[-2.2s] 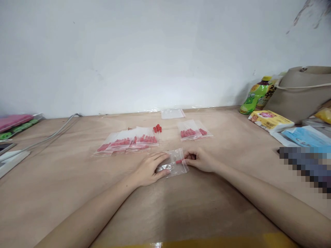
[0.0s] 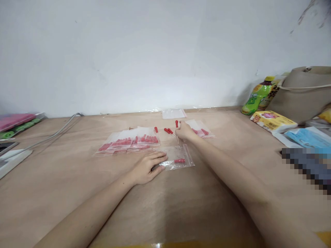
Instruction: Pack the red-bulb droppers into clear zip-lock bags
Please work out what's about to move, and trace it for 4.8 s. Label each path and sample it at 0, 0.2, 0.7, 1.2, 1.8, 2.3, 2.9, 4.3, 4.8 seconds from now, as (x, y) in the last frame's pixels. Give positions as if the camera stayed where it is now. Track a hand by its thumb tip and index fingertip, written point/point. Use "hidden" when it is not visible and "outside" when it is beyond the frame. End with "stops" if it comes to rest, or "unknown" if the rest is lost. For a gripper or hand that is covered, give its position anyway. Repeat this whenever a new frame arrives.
red-bulb dropper: (187, 131) (193, 130) (190, 149) (180, 156) (176, 160) stops
red-bulb dropper: (173, 134) (173, 134) (173, 134) (173, 134) (173, 134) (180, 125) (196, 142) (174, 157) (174, 157)
red-bulb dropper: (170, 134) (170, 134) (170, 134) (170, 134) (170, 134) (170, 134) (170, 134) (167, 135) (204, 137)

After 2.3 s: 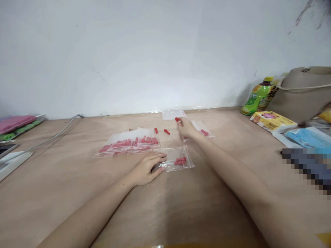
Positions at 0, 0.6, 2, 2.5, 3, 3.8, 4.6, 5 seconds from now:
red-bulb dropper: (180, 126) (196, 143) (174, 158) stops
red-bulb dropper: (170, 135) (170, 135) (167, 136) (203, 138) (195, 143) (181, 153) (175, 155) (173, 156)
red-bulb dropper: (158, 136) (158, 136) (158, 136) (158, 136) (158, 136) (158, 136) (158, 134) (174, 122)
left hand: (164, 169)/(169, 161) (164, 168)/(169, 156) (165, 169)/(170, 160) (164, 169)/(170, 159) (164, 169)/(170, 158) (164, 168)/(169, 153) (165, 170)/(170, 157) (164, 169)/(170, 157)
right hand: (178, 123)/(177, 121) (198, 139)/(202, 137) (165, 136)/(166, 130) (201, 136)/(206, 131) (197, 140)/(200, 137) (187, 152)/(183, 149) (154, 134)/(159, 135) (174, 121)/(173, 121)

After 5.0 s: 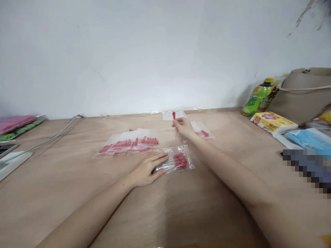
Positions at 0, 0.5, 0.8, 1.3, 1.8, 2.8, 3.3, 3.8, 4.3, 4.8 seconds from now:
clear zip-lock bag: (175, 159) (176, 159) (175, 159) (174, 158) (175, 158) (176, 141) (170, 138) stops
red-bulb dropper: (175, 123) (199, 140) (187, 149) (175, 152) (175, 153) hidden hidden hidden hidden hidden
left hand: (164, 170)/(170, 157) (164, 170)/(170, 157) (165, 170)/(169, 153) (165, 170)/(169, 153) (165, 170)/(169, 153) (149, 147)/(154, 144) (164, 149)/(169, 145) (169, 150)/(169, 145) (175, 149)/(175, 146) (178, 144)/(176, 148)
right hand: (174, 121)/(174, 122) (200, 137)/(205, 134) (191, 147)/(194, 144) (183, 148)/(184, 148) (187, 151)/(182, 153) (185, 138)/(191, 140) (187, 144)/(185, 144) (183, 145)/(182, 150) (182, 143)/(185, 146) (181, 144)/(181, 146)

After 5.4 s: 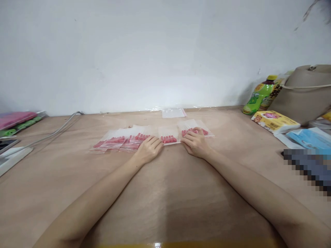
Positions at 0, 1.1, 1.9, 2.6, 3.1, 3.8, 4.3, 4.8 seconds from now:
clear zip-lock bag: (169, 136) (197, 121) (207, 129) (207, 129) (207, 129) (207, 129) hidden hidden
zip-lock bag of red droppers: (189, 127) (189, 127) (170, 136) (169, 135) (169, 135) (171, 135) (205, 126) (206, 129)
zip-lock bag of red droppers: (203, 129) (203, 129) (203, 129) (203, 129) (203, 129) (203, 129) (195, 131) (187, 132)
left hand: (163, 145)/(163, 146) (184, 144)/(184, 134) (168, 149)/(170, 140) (177, 143)/(176, 145) (171, 144)/(169, 146) (165, 145)/(165, 144) (194, 145)/(194, 134) (187, 143)/(188, 135)
right hand: (183, 140)/(182, 142) (207, 125)/(205, 128) (183, 143)/(183, 144) (180, 141)/(182, 144) (183, 141)/(183, 144) (182, 139)/(179, 141) (217, 130)/(215, 130) (216, 137)/(212, 131)

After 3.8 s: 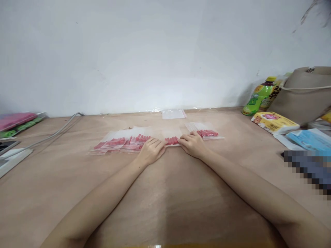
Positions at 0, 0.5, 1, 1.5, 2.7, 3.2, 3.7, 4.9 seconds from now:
zip-lock bag of red droppers: (171, 136) (205, 128) (206, 131) (208, 131) (208, 131) (208, 131) hidden hidden
zip-lock bag of red droppers: (193, 129) (195, 132) (187, 134) (169, 138) (174, 137) (174, 138) (197, 131) (200, 130)
zip-lock bag of red droppers: (142, 135) (142, 135) (142, 135) (142, 135) (142, 135) (142, 135) (143, 136) (171, 135)
left hand: (166, 146)/(166, 145) (194, 146)/(194, 135) (187, 145)/(188, 136) (168, 149)/(171, 145) (172, 145)/(170, 147) (167, 146)/(167, 146) (152, 145)/(151, 138) (166, 146)/(168, 143)
right hand: (182, 141)/(179, 142) (217, 132)/(215, 132) (216, 138)/(212, 132) (182, 144)/(182, 146) (187, 142)/(188, 145) (186, 142)/(183, 143) (210, 134)/(206, 135) (184, 139)/(182, 142)

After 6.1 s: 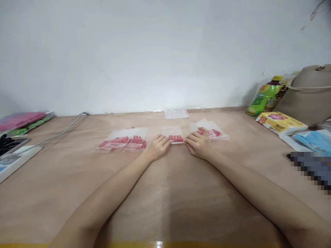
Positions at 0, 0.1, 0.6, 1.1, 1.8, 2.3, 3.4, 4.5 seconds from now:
zip-lock bag of red droppers: (174, 135) (175, 136) (174, 135) (195, 131) (201, 133) (204, 132) stops
zip-lock bag of red droppers: (138, 137) (138, 137) (138, 137) (139, 137) (148, 137) (171, 135) (171, 135) (173, 138)
left hand: (170, 143)/(170, 145) (167, 143)/(167, 145) (167, 144)/(165, 146) (152, 152)/(147, 139) (160, 151)/(161, 141) (180, 149)/(178, 135) (179, 143)/(180, 146) (166, 146)/(163, 147)
right hand: (187, 141)/(186, 142) (188, 141)/(186, 142) (184, 140)/(182, 140) (207, 137)/(205, 134) (215, 138)/(212, 133) (190, 145)/(187, 141) (182, 142)/(182, 144) (183, 145)/(180, 143)

